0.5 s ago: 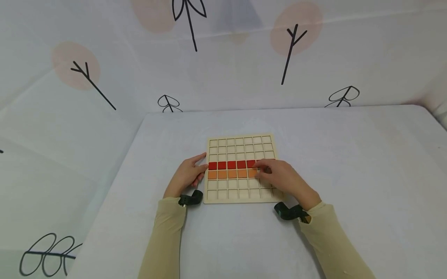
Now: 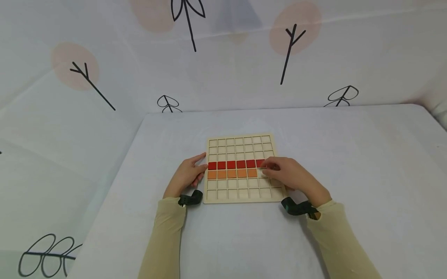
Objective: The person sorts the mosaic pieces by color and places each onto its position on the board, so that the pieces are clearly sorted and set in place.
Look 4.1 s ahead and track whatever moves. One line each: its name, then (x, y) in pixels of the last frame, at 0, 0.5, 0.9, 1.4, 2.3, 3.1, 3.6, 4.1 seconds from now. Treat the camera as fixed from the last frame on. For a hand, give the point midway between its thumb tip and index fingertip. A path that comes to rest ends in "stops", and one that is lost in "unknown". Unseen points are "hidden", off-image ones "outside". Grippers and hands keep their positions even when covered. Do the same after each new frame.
orange square mosaic tile: hidden (290, 184) (290, 184) (291, 186) (288, 181) (288, 178) (287, 176) (286, 175)
right hand: (269, 170) (281, 172) (291, 176) (294, 180) (294, 180) stops

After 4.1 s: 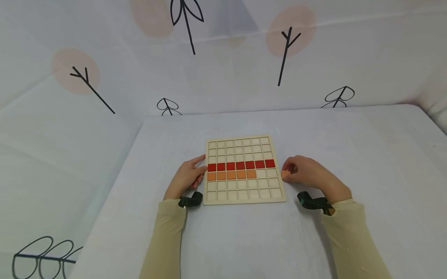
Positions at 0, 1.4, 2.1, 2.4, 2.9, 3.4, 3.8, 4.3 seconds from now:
orange square mosaic tile: (285, 175) (285, 170) (281, 165) (275, 166) (267, 170) (265, 171) stops
right hand: (291, 177) (290, 172) (283, 167) (277, 168) (272, 171) (272, 172) stops

